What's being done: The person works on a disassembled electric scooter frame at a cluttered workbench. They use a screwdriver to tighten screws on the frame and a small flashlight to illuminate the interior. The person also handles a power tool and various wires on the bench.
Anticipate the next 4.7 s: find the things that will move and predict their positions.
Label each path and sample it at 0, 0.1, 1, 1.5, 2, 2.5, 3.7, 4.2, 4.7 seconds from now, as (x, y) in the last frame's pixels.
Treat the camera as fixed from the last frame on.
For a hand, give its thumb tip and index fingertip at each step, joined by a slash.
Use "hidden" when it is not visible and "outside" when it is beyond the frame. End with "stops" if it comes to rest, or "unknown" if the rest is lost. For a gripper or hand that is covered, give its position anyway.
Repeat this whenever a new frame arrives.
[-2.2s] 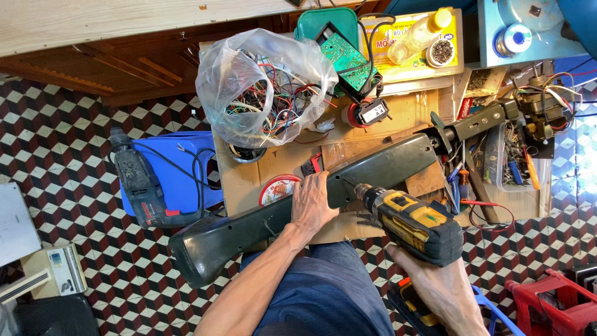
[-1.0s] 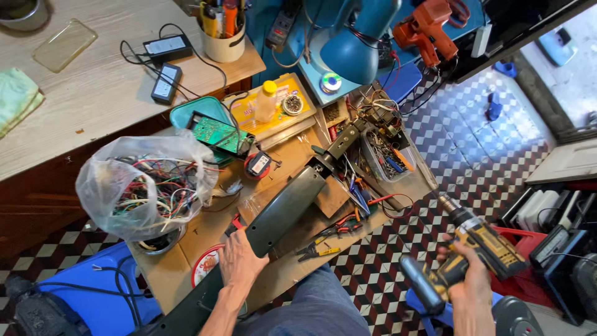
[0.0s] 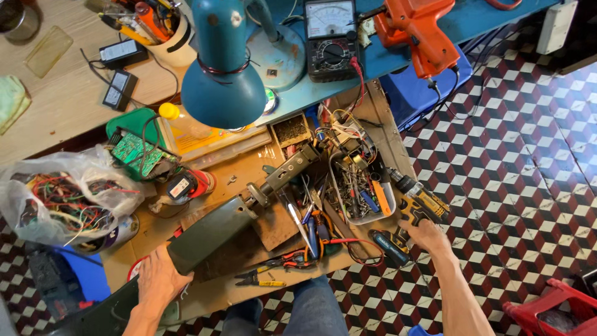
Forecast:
yellow and black cordless drill: (412, 213) (413, 206) (397, 217) stops
orange and blue screwdriver: (321, 227) (321, 227) (338, 224) (197, 245) (144, 247) (201, 215) (317, 137) (313, 87) (305, 136)
long dark green plastic frame: (185, 254) (182, 254) (186, 252) (180, 256) (171, 262) (184, 242) (204, 248) stops
blue desk lamp: (222, 79) (222, 79) (222, 79) (222, 79) (222, 79) (222, 79) (222, 85) (232, 56) (279, 25)
left hand: (193, 273)/(166, 242) (195, 271)/(168, 239) (195, 269)/(159, 235) (188, 272)/(153, 246) (176, 267)/(159, 245) (183, 262)/(170, 228) (219, 74)/(183, 33) (222, 42)/(199, 9) (226, 60)/(168, 5)
right hand: (402, 221)/(413, 227) (396, 216)/(405, 221) (338, 223)/(345, 216) (195, 250)/(201, 226) (140, 254)/(151, 233) (200, 215)/(213, 199) (309, 142)/(313, 139) (297, 79)/(303, 88) (295, 135)/(304, 124)

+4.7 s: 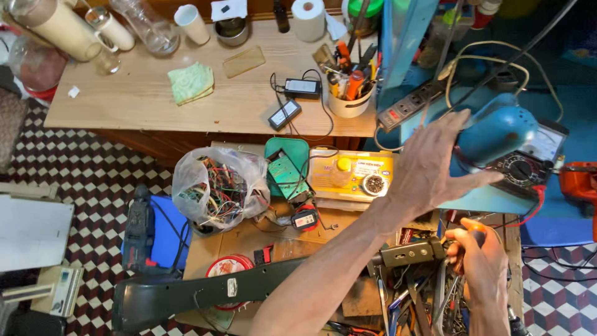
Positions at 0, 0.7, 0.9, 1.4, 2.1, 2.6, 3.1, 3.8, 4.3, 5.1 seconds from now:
orange and blue screwdriver: (464, 237) (355, 272) (360, 281) (393, 333) (314, 314) (280, 307) (282, 290) (280, 288) (270, 285) (273, 283)
blue desk lamp: (493, 135) (431, 169) stops
small black flashlight with white label: (304, 220) (304, 220) (304, 220) (318, 221) (221, 260) (224, 281) (229, 278) (236, 285) (230, 286) (230, 282)
left hand: (498, 179)/(462, 115) (238, 190)/(218, 161) (248, 215)/(228, 186) (320, 232)/(315, 212) (232, 266)/(221, 249) (235, 290)/(227, 262) (238, 288)/(232, 257) (245, 297)/(237, 267) (240, 297)/(231, 269) (238, 292)/(229, 265)
right hand: (456, 233)/(463, 223) (353, 264)/(360, 259) (361, 272)/(366, 267) (401, 324)/(409, 321) (316, 312)/(326, 301) (271, 304)/(284, 292) (270, 290)/(284, 276) (268, 288)/(283, 274) (260, 287)/(272, 273) (264, 288)/(275, 272)

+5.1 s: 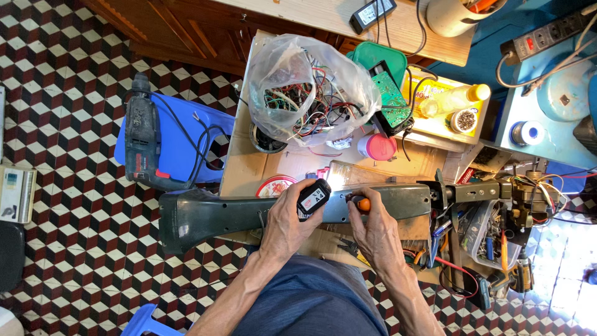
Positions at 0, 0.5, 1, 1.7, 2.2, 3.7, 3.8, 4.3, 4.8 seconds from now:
small black flashlight with white label: (313, 198) (312, 198) (317, 198) (318, 198) (316, 197) (296, 171) (297, 171) (311, 163) (303, 153)
left hand: (321, 209)/(310, 180) (321, 207)/(310, 181) (328, 206)/(312, 182) (329, 207)/(314, 182) (327, 206)/(311, 182) (312, 174)/(299, 156) (310, 175)/(298, 157) (318, 170)/(314, 147) (334, 186)/(331, 163)

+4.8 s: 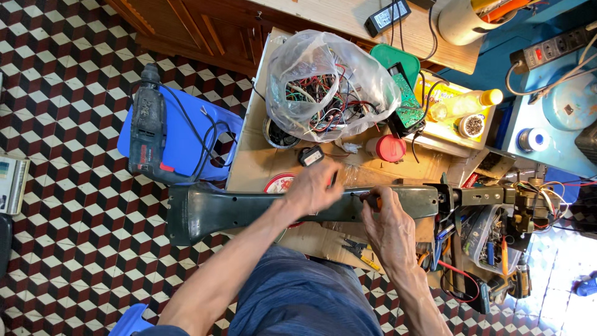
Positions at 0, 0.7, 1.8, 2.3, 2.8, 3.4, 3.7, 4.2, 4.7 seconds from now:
long dark green plastic frame: (340, 205) (340, 207) (344, 204) (346, 204) (340, 207) (331, 208) (332, 202) (331, 204) (327, 203)
left hand: (340, 187)/(338, 165) (340, 227)/(339, 186) (341, 224)/(341, 182) (340, 222)/(342, 181) (345, 222)/(345, 178) (356, 205)/(358, 197) (343, 233)/(342, 187) (339, 230)/(341, 188) (339, 226)/(342, 187)
right hand: (366, 207)/(374, 194) (360, 206)/(367, 187) (359, 195)/(373, 193) (361, 197)/(369, 189) (357, 193)/(366, 186) (367, 197)/(384, 207) (373, 194)/(378, 203) (368, 197)/(380, 203) (359, 194)/(373, 187)

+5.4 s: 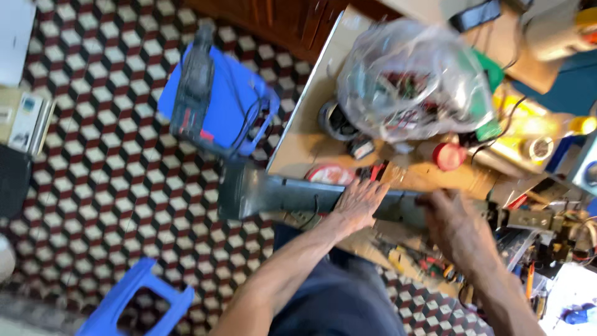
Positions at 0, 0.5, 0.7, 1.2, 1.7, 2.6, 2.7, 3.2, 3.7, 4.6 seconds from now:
orange and blue screwdriver: (424, 201) (420, 195) (421, 182) (420, 178) (423, 187) (435, 191) (433, 189) (440, 182) (424, 183) hidden
long dark green plastic frame: (382, 203) (375, 194) (373, 189) (384, 186) (390, 191) (394, 196) (392, 191) (394, 193) (387, 189) (394, 200)
left hand: (373, 224)/(386, 184) (379, 202)/(385, 180) (380, 201)/(381, 177) (405, 220)/(402, 204) (419, 186)/(415, 173) (425, 189)/(412, 186) (417, 185)/(416, 178) (421, 184)/(418, 179) (414, 183)/(402, 180) (412, 200)/(423, 183)
right hand: (426, 213)/(424, 200) (420, 201)/(419, 186) (420, 191)/(420, 175) (424, 177)/(434, 166) (423, 187)/(421, 170) (432, 188)/(439, 179) (435, 193)/(434, 178) (437, 180)/(441, 160) (423, 175)/(432, 161) (449, 204)/(460, 189)

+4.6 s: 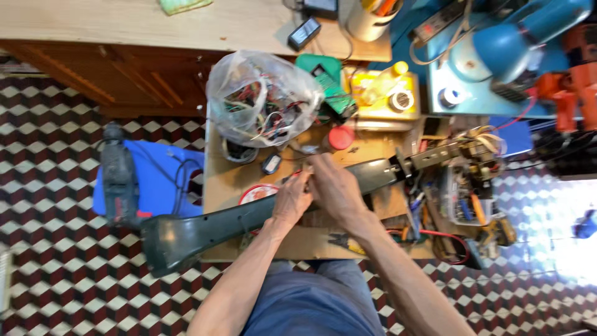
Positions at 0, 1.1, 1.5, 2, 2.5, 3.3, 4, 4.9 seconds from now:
orange and blue screwdriver: hidden (412, 198) (454, 202) (444, 176) (390, 142) (389, 142) (396, 167) (378, 225)
long dark green plastic frame: (303, 198) (321, 193) stops
left hand: (313, 191)/(312, 173) (326, 184)/(322, 179) (340, 145)/(347, 151) (333, 147)/(337, 148) (329, 167)/(325, 165) (328, 168)/(323, 168) (325, 158)/(328, 162) (316, 177)/(319, 181)
right hand: (312, 180)/(311, 163) (407, 199)/(423, 189) (472, 208)/(475, 205) (456, 177)/(459, 174) (387, 140)/(393, 134) (387, 141)/(392, 137) (400, 169)/(403, 159) (378, 236)/(391, 224)

